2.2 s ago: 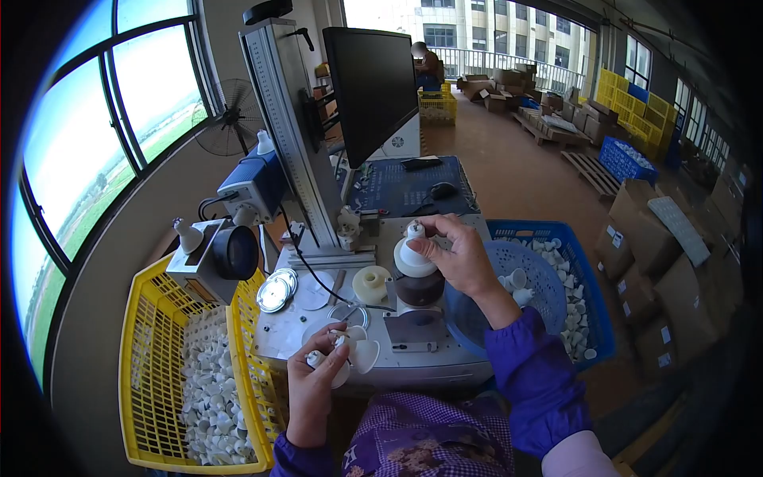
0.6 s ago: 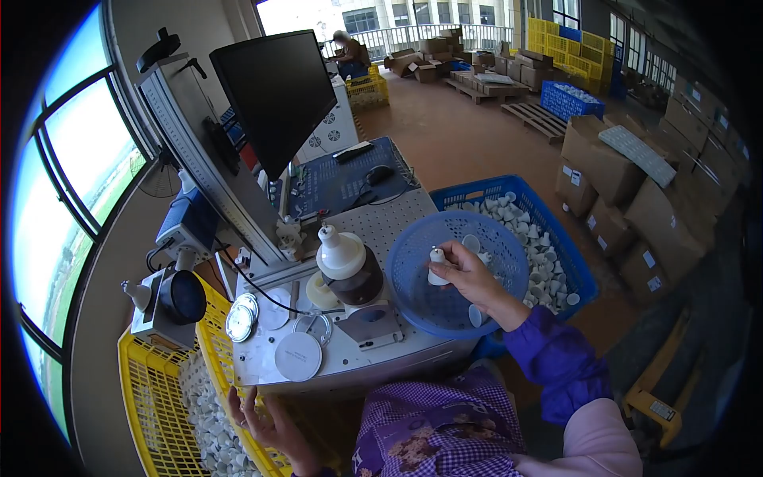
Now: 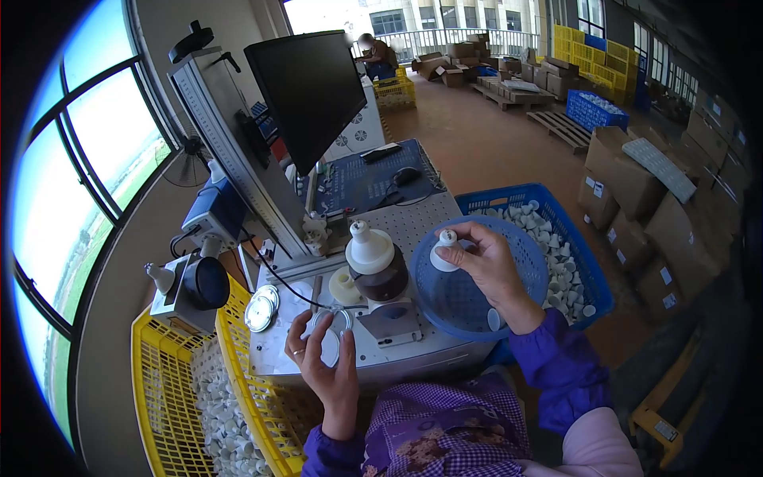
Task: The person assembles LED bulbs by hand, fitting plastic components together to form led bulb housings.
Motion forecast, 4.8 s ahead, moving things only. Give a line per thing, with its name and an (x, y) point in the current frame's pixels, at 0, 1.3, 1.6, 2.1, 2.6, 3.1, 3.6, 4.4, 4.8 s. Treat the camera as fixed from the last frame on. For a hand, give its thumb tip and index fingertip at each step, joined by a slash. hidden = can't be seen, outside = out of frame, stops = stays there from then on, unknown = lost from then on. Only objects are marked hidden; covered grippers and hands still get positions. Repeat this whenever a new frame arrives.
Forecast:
white bulb housing: (365, 240) (373, 352) (403, 372) (413, 387) (411, 389) (407, 389) (342, 338) (317, 336) (373, 364)
white bulb housing: (446, 252) (365, 241) (364, 241) (364, 241) (364, 241) (364, 241) (364, 241) (339, 321) (394, 354)
white bulb housing: (495, 318) (495, 318) (493, 319) (493, 320) (480, 322) (455, 296) (454, 278) (364, 242) (367, 240)
left hand: (348, 337)/(330, 319) (366, 348)/(362, 340) (399, 370)/(397, 362) (414, 383)/(411, 377) (409, 384)/(408, 380) (406, 383)/(404, 378) (363, 322)/(352, 315) (334, 322)/(324, 310) (390, 352)/(384, 348)
right hand: (439, 251)/(441, 237) (347, 246)/(364, 228) (388, 228)/(396, 216) (499, 329)/(506, 315) (485, 328)/(480, 309) (460, 304)/(456, 286) (454, 280)/(454, 268) (355, 242)/(355, 228) (356, 245)/(359, 228)

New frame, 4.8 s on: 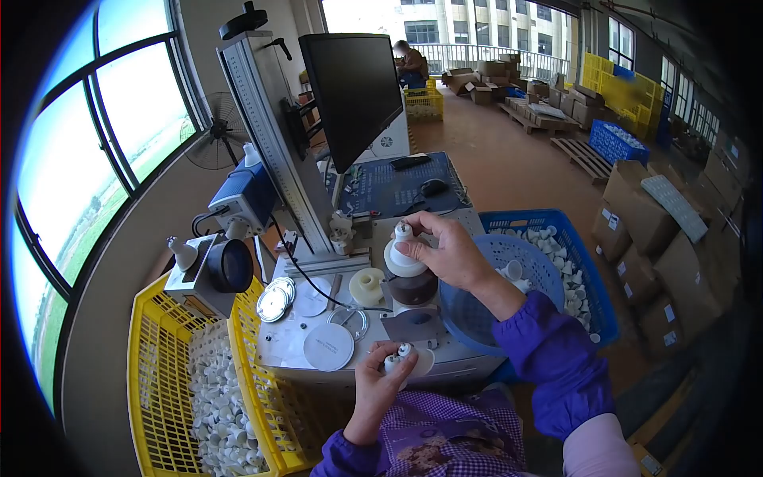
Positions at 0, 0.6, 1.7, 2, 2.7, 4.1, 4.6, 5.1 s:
white bulb housing: (392, 366) (433, 388) (432, 403) (434, 404) (399, 302) hidden hidden hidden
white bulb housing: (415, 358) (452, 386) (450, 401) (453, 401) (428, 282) hidden hidden hidden
white bulb housing: hidden hidden (492, 309) (489, 304) (495, 295) (403, 245) stops
white bulb housing: hidden hidden hidden hidden hidden hidden (499, 279) (477, 300)
left hand: (414, 356)/(407, 351) (452, 382)/(446, 380) (450, 398)/(445, 394) (452, 398)/(447, 394) (427, 280)/(414, 268) (224, 403)/(222, 406) (229, 402)/(218, 399) (258, 385)/(249, 376)
right hand: (398, 247)/(402, 230) (402, 249)/(408, 227) (488, 315)/(485, 303) (488, 305)/(482, 297) (494, 292)/(488, 286) (399, 246)/(404, 226) (514, 281)/(524, 273) (485, 305)/(485, 294)

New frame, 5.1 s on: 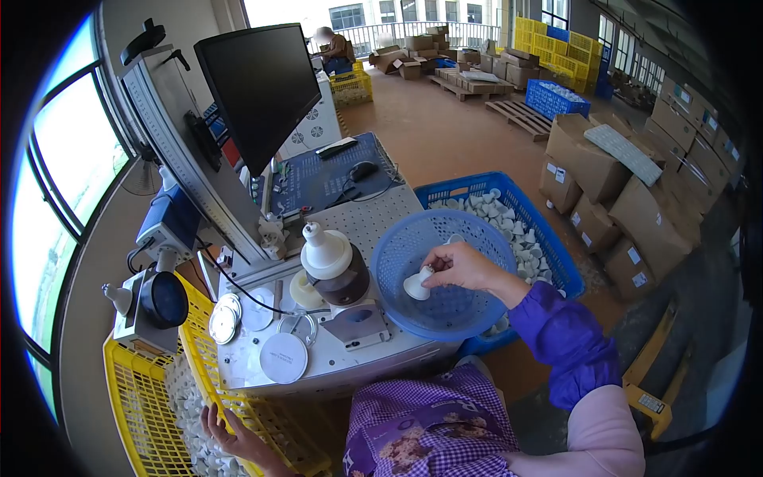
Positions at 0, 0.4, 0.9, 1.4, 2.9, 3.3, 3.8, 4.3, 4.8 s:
white bulb housing: (320, 243) (320, 243) (320, 243) (265, 291) (305, 353) (303, 361) (316, 359) (297, 320) (255, 305)
white bulb housing: (418, 284) (447, 267) (440, 281) (320, 240) (321, 244) (321, 244) (321, 244) (321, 244) (279, 284)
white bulb housing: hidden hidden hidden (456, 247) hidden (436, 267) (437, 276) (438, 280) (325, 241)
left hand: (224, 413)/(213, 406) (329, 384)/(321, 372) (324, 289)/(298, 267) (271, 288)/(263, 274) (323, 337)/(315, 343) (319, 338)/(316, 343) (342, 333)/(334, 331) (319, 296)/(303, 282) (278, 279)/(265, 270)
right hand: (427, 289)/(426, 276) (456, 259)/(447, 260) (447, 272)/(438, 266) (310, 244)/(317, 225) (460, 257)/(448, 241) (438, 282)/(433, 266) (435, 279)/(430, 268) (436, 281)/(432, 267) (320, 245)/(322, 225)

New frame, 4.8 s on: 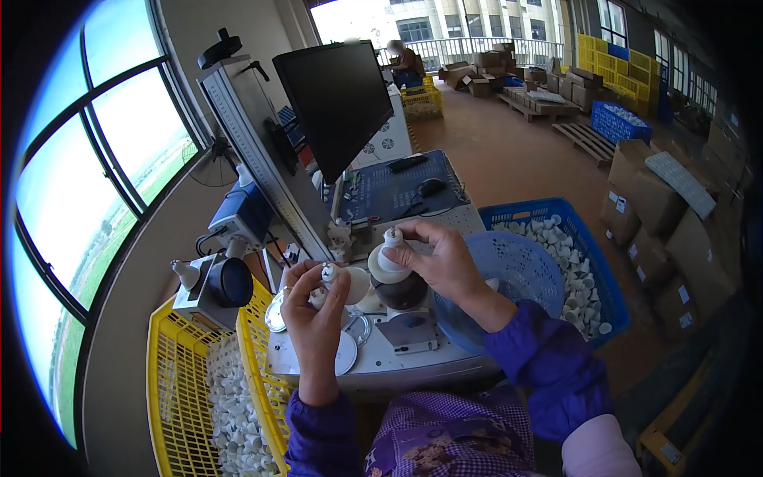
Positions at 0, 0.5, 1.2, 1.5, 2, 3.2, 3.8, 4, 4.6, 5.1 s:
white bulb housing: (320, 298) (323, 339) (328, 357) (358, 371) (420, 400) (325, 281) hidden hidden hidden hidden
white bulb housing: (346, 281) (348, 321) (350, 343) (379, 358) (448, 393) (348, 260) hidden hidden hidden hidden
white bulb housing: (392, 249) (384, 251) (387, 251) (387, 251) (387, 251) (330, 252) hidden hidden hidden hidden
white bulb housing: (496, 277) (496, 277) (496, 277) (509, 335) (486, 315) (402, 246) (384, 251) stops
left hand: (346, 277)/(335, 268) (347, 319)/(338, 308) (353, 342)/(348, 334) (380, 357)/(375, 348) (447, 395)/(446, 382) (342, 262)/(331, 244) (225, 389)/(219, 387) (234, 405)/(228, 405) (254, 412)/(248, 413) (234, 405)/(228, 403)
right hand: (387, 252)/(390, 235) (374, 257)/(385, 238) (472, 247)/(478, 239) (495, 328)/(511, 319) (483, 304)/(477, 302) (394, 238)/(392, 219) (373, 250)/(379, 236) (374, 249)/(380, 232) (402, 263)/(408, 229) (566, 311)/(584, 296)

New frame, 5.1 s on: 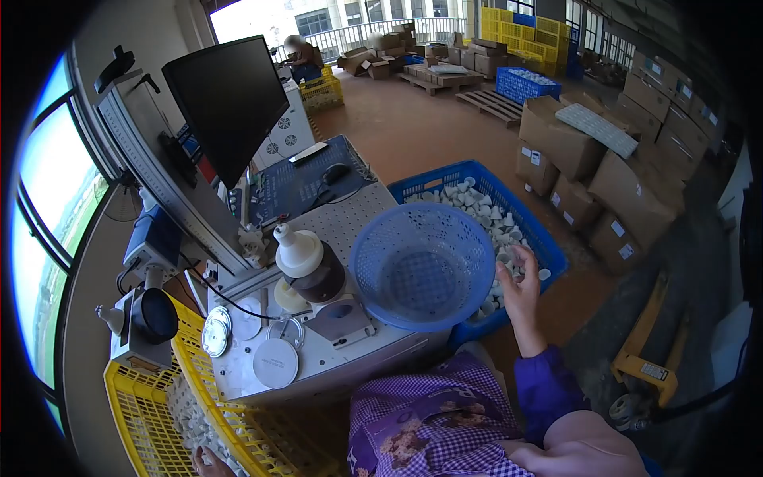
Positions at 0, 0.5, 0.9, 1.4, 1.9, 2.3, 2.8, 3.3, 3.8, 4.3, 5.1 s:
blue plastic colander: (421, 266) (423, 264) (455, 245) (506, 231) (535, 221) (545, 208) (509, 191) (469, 182) (449, 192) (463, 211) (455, 218)
white bulb housing: (292, 243) (292, 243) (292, 243) (292, 243) (160, 367) hidden hidden hidden hidden hidden hidden
left hand: (204, 445)/(199, 445) (219, 424)/(211, 419) (304, 380)/(293, 370) (299, 267)/(269, 247) (155, 368)/(144, 363) (251, 401)/(220, 395) (472, 233)/(453, 202) (428, 184)/(428, 175) (419, 216)/(417, 211) (438, 233)/(435, 231) (435, 236)/(429, 242)
right hand: (498, 265)/(514, 246) (471, 271)/(473, 268) (508, 279)/(503, 266) (523, 288)/(514, 277) (550, 272)/(548, 266) (558, 255)/(557, 253) (542, 225)/(554, 205) (499, 198)/(503, 179) (474, 182)/(473, 175) (484, 204)/(480, 199) (490, 221)/(487, 223)

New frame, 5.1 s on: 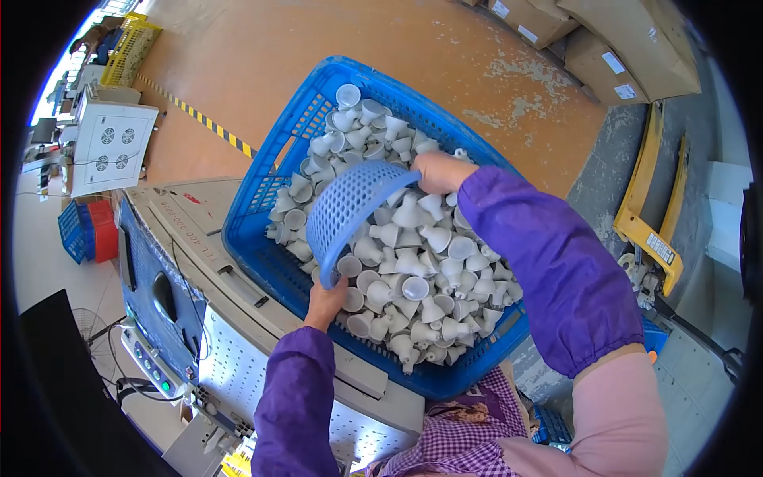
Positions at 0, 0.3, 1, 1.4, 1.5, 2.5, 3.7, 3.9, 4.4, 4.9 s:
blue plastic colander: (355, 212) (367, 219) (382, 218) (382, 217) (381, 216) (378, 221) (371, 219) (373, 218) (382, 220) (406, 250)
heap of white bulb housings: hidden hidden hidden (413, 231) (412, 230) (389, 224) (375, 222) (375, 223) (385, 219) (410, 249)
left hand: (340, 271)/(338, 273) (346, 286)/(346, 282) (351, 280)/(349, 277) (354, 280)/(352, 274) (353, 280)/(352, 274) (388, 301)/(388, 313) (351, 273)/(360, 273) (344, 271)/(352, 274) (332, 269)/(341, 278) (331, 299)/(344, 308)
right hand: (422, 178)/(417, 180) (440, 199)/(436, 198) (545, 244)/(545, 246) (500, 235)/(485, 246) (487, 229)/(472, 242) (486, 288)/(478, 298) (396, 185)/(409, 156) (394, 179)/(410, 155) (421, 175)/(431, 170) (465, 200)/(473, 203)

